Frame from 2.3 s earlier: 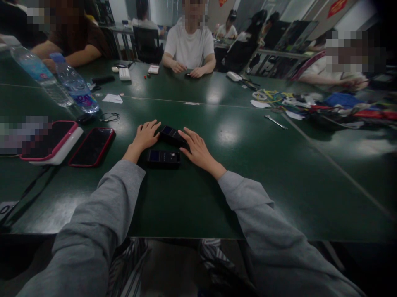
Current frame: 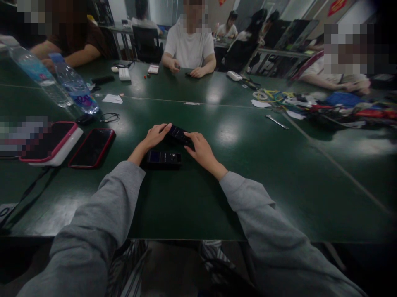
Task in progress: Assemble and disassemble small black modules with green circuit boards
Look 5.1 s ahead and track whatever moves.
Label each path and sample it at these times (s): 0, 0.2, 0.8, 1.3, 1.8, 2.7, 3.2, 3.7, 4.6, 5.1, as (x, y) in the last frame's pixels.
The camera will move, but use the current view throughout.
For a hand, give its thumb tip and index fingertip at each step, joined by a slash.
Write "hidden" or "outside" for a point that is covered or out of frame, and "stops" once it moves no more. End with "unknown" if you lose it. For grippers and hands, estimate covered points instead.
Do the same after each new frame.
left hand: (172, 125)/(172, 127) (175, 129)/(172, 128) (176, 136)/(175, 129) (175, 131)/(175, 128) stops

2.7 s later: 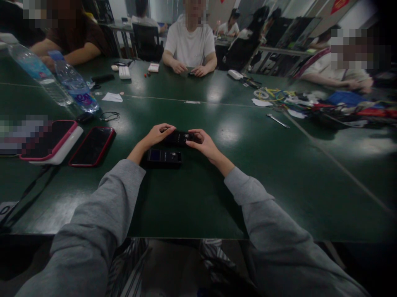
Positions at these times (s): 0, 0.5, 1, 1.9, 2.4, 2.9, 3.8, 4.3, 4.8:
left hand: (176, 128)/(175, 130) (175, 126)/(175, 129) (174, 127)/(175, 128) (174, 127)/(175, 127) (174, 128)/(175, 128) (175, 129)/(175, 128) (176, 137)/(176, 127) (176, 133)/(176, 127) (176, 132)/(176, 126)

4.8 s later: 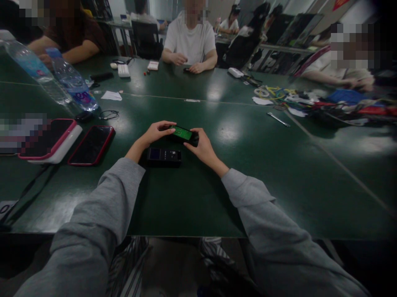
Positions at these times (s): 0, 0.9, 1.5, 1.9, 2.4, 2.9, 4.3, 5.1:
black module casing: (185, 136) (185, 136) (185, 137) (185, 136) (187, 138) (189, 138) (218, 122) (218, 122)
green circuit board with screen: (182, 133) (182, 133) (183, 133) (183, 133) (186, 133) (186, 133) (221, 119) (221, 123)
right hand: (185, 144)/(190, 132) (185, 144)/(190, 132) (185, 144)/(189, 131) (185, 144)/(188, 132) (188, 143)/(188, 130) (182, 143)/(189, 131) (211, 136)/(211, 129) (216, 132)/(221, 120)

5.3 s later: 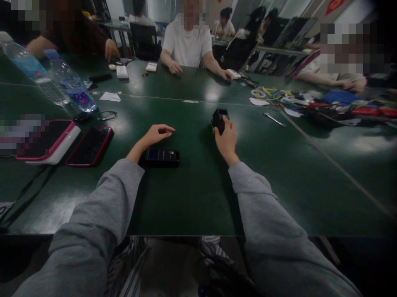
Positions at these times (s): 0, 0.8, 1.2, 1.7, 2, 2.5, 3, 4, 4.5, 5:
black module casing: (220, 119) (201, 124) stops
black module casing: (163, 158) (163, 158) (163, 158) (160, 158) (173, 137) (178, 134) (176, 131) (177, 125) (181, 122) (159, 105)
left hand: (171, 134)/(174, 131) (171, 135)/(174, 132) (171, 134)/(174, 131) (168, 128)/(170, 125) (162, 122)/(163, 118) (167, 124)/(169, 123) (174, 124)/(172, 119) (185, 136)/(180, 118) (187, 132)/(181, 115) (169, 117)/(160, 101)
right hand: (217, 128)/(224, 116) (198, 132)/(204, 120) (187, 136)/(185, 128) (167, 163)/(159, 151) (177, 145)/(177, 133) (177, 144)/(180, 129) (186, 142)/(182, 125) (194, 140)/(187, 131) (192, 140)/(189, 130) (193, 139)/(191, 127)

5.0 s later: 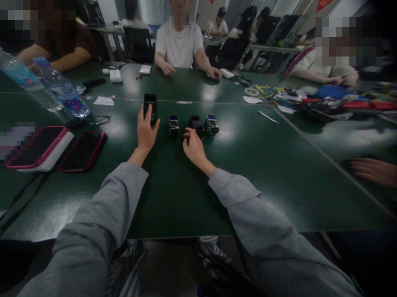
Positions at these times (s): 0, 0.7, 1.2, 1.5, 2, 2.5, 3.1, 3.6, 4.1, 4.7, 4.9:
black module casing: (150, 108) (154, 120) stops
left hand: (161, 119)/(152, 104) (161, 126)/(155, 115) (161, 127)/(156, 116) (162, 126)/(158, 117) (161, 124)/(161, 122) (160, 123)/(161, 123) (168, 128)/(168, 124) (169, 129)/(171, 125) stops
right hand: (186, 140)/(184, 128) (185, 141)/(182, 130) (181, 143)/(173, 131) (176, 146)/(169, 134) (177, 144)/(171, 134) (177, 145)/(171, 134) (178, 145)/(173, 133) (177, 145)/(172, 133) (177, 145)/(172, 134) (186, 139)/(182, 129) (193, 137)/(190, 127)

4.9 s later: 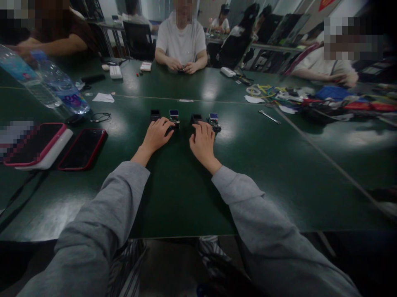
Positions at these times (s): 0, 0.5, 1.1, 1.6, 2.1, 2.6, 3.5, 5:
left hand: (172, 131)/(174, 126) (172, 132)/(174, 126) (172, 131)/(174, 126) (172, 131)/(174, 127) (172, 131)/(174, 126) (172, 130)/(174, 126) (160, 119)/(163, 116) (146, 128)/(148, 122)
right hand: (195, 136)/(192, 126) (195, 136)/(192, 122) (211, 132)/(214, 122) (211, 130)/(216, 118) (198, 134)/(198, 119) (198, 131)/(194, 123) (212, 129)/(212, 120) (211, 131)/(216, 120)

